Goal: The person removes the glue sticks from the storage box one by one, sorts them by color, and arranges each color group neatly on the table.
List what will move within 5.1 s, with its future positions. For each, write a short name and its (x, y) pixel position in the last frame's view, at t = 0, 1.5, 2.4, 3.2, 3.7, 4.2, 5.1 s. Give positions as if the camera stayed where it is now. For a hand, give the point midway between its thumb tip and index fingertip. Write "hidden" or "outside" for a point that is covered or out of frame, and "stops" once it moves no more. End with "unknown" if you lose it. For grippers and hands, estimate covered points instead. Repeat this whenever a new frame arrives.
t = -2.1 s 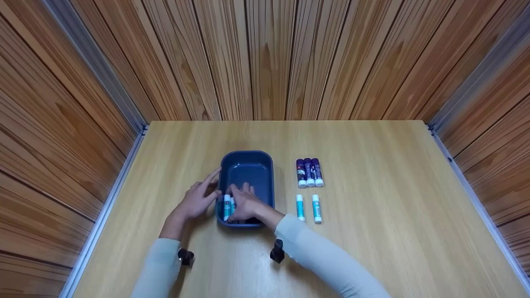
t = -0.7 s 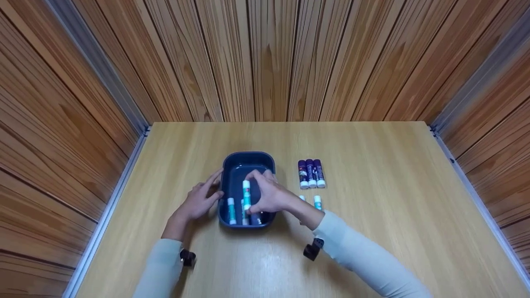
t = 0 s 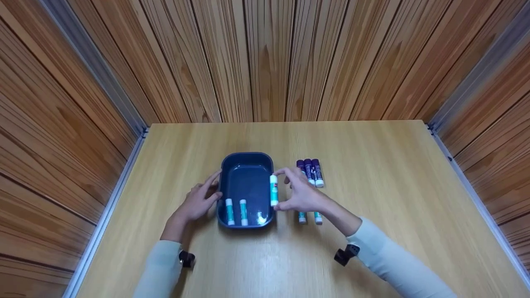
teal and white glue stick: (274, 190) (324, 206) (317, 208) stops
teal and white glue stick: (318, 216) (318, 216) (310, 209) stops
right hand: (276, 192) (326, 210) (320, 211) (318, 211) (315, 211) (314, 210) (290, 197)

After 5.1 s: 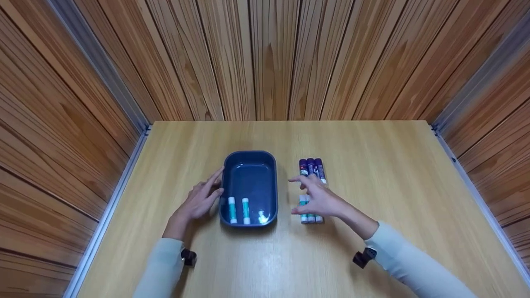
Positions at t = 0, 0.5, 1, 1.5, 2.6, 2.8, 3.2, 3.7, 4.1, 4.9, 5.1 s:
teal and white glue stick: (233, 210) (233, 210) (233, 210) (233, 210) (232, 210) (231, 211) (231, 210) (234, 209) (236, 206) (252, 202) (256, 201)
right hand: (293, 196) (263, 196) (246, 204) (235, 207) (237, 210) (238, 210) (236, 210) (239, 211) (240, 207) (254, 202) (259, 201)

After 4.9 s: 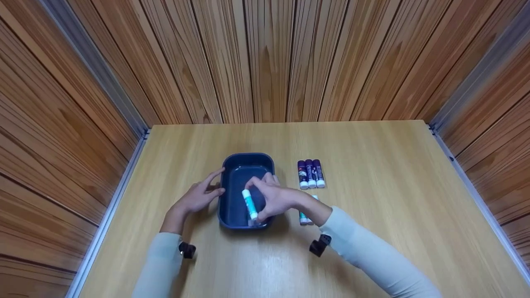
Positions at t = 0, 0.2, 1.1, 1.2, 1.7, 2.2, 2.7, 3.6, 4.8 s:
teal and white glue stick: (250, 204) (255, 203) (290, 196) (295, 197) (316, 202) (324, 206) stops
right hand: (253, 205) (258, 203) (294, 197) (299, 198) (320, 204) (327, 209) (327, 212) (326, 205) (268, 195)

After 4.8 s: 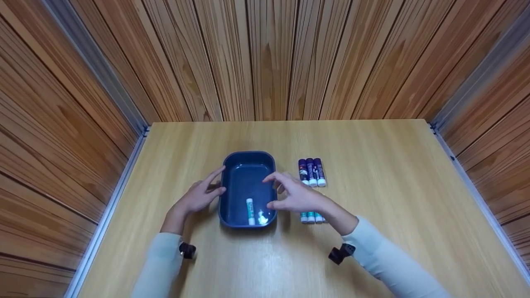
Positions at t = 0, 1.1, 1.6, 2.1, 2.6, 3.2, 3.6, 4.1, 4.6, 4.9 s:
teal and white glue stick: (250, 211) (240, 212) (236, 212) (234, 212) (231, 210) (232, 209) (235, 206) (244, 201) (259, 193) (271, 190)
right hand: (269, 194) (241, 205) (239, 208) (238, 211) (237, 206) (237, 205) (238, 206) (247, 202) (262, 193) (276, 191)

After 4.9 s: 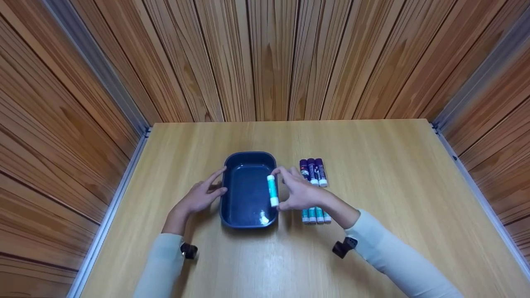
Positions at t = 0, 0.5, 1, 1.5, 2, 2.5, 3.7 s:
teal and white glue stick: (272, 190) (297, 191) (322, 195) (330, 202) (332, 205) stops
right hand: (277, 192) (301, 192) (325, 196) (334, 205) (337, 207) (337, 209) (342, 177)

